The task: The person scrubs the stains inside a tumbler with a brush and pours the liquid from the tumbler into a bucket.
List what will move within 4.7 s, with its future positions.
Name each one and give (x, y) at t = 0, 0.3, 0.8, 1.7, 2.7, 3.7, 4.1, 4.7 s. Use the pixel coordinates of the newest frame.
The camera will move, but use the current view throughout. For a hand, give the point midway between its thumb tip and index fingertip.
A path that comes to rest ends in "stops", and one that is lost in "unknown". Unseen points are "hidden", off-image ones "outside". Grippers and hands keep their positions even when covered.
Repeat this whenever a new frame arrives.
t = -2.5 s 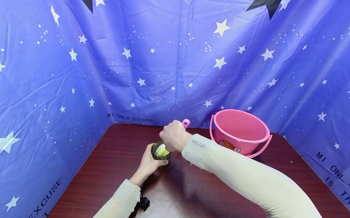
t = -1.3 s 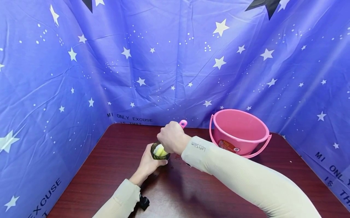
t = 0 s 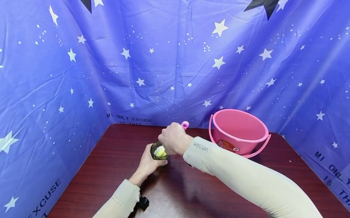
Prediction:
sponge brush with pink handle: (172, 139) (171, 139) (172, 138) (176, 138) (179, 137) (182, 137) stops
right hand: (173, 145) (173, 145) (173, 144) (178, 143) (181, 141) (185, 140) (187, 141) (189, 140)

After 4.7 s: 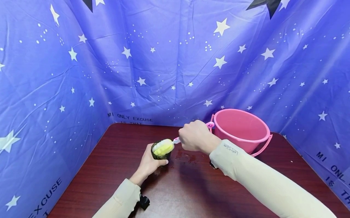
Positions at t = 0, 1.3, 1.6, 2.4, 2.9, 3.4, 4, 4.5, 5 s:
sponge brush with pink handle: (185, 137) (186, 139) (188, 139) (192, 139) (193, 140) (194, 141) stops
right hand: (190, 140) (190, 141) (191, 142) (195, 141) stops

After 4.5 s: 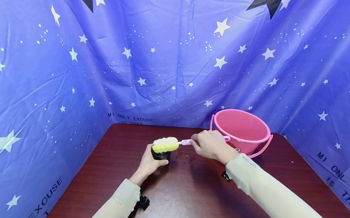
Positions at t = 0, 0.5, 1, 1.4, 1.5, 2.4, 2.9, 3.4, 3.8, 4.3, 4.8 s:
sponge brush with pink handle: (195, 142) (194, 143) (195, 144) (197, 145) (197, 145) (207, 149) (210, 151) (213, 153) (214, 156) (216, 158) (217, 158)
right hand: (196, 143) (196, 143) (196, 144) (199, 145) (199, 146) (208, 149) (212, 152) (215, 154) (217, 158) (220, 160) (222, 161)

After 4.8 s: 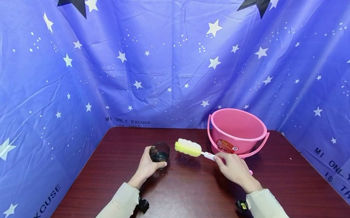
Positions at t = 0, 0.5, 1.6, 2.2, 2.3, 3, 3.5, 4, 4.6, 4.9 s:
sponge brush with pink handle: (215, 158) (215, 160) (215, 161) (216, 163) (216, 163) (217, 166) (218, 168) stops
right hand: (220, 161) (219, 162) (220, 163) (220, 165) (221, 165) (222, 168) (224, 171) stops

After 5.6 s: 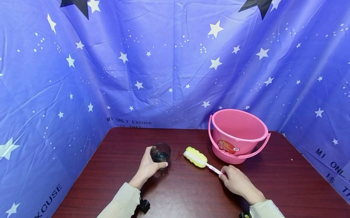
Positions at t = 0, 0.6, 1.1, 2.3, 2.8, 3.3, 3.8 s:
right hand: (226, 177) (225, 178) (225, 176) (233, 158) (241, 154) (250, 150) (255, 149)

